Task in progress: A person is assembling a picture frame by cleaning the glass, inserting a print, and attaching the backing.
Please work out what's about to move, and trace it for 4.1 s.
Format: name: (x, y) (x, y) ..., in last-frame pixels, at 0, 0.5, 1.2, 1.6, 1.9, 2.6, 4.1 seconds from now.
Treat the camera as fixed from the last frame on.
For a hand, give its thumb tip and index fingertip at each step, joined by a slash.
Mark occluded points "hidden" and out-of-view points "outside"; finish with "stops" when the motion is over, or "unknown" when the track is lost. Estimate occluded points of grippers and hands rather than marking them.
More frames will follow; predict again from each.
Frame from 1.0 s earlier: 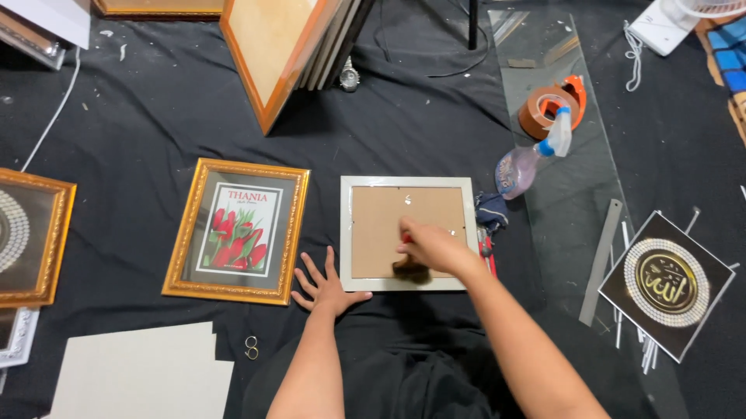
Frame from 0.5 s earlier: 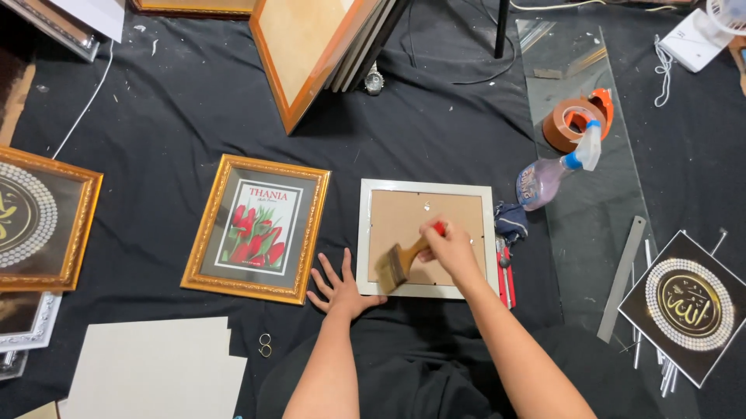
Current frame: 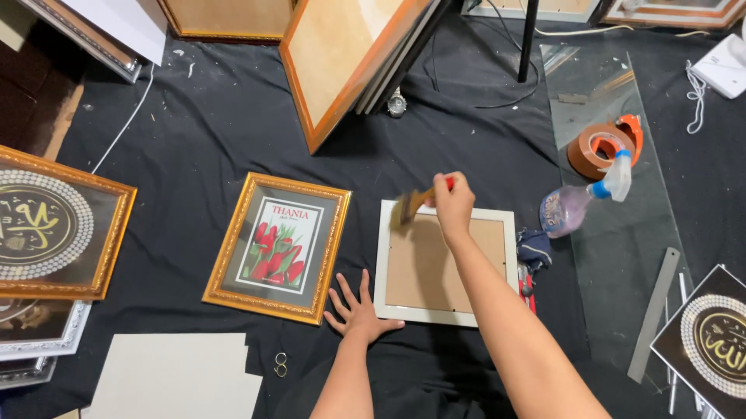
paintbrush with red-tipped wooden handle: (420, 200) (435, 211) (541, 231) (546, 287) (535, 283) (403, 283) (395, 199)
right hand: (438, 179)/(436, 185) (443, 215)/(445, 209) (541, 233)/(546, 228) (567, 294)/(569, 283) (538, 285)/(541, 281) (411, 280)/(410, 285) (390, 195)/(401, 203)

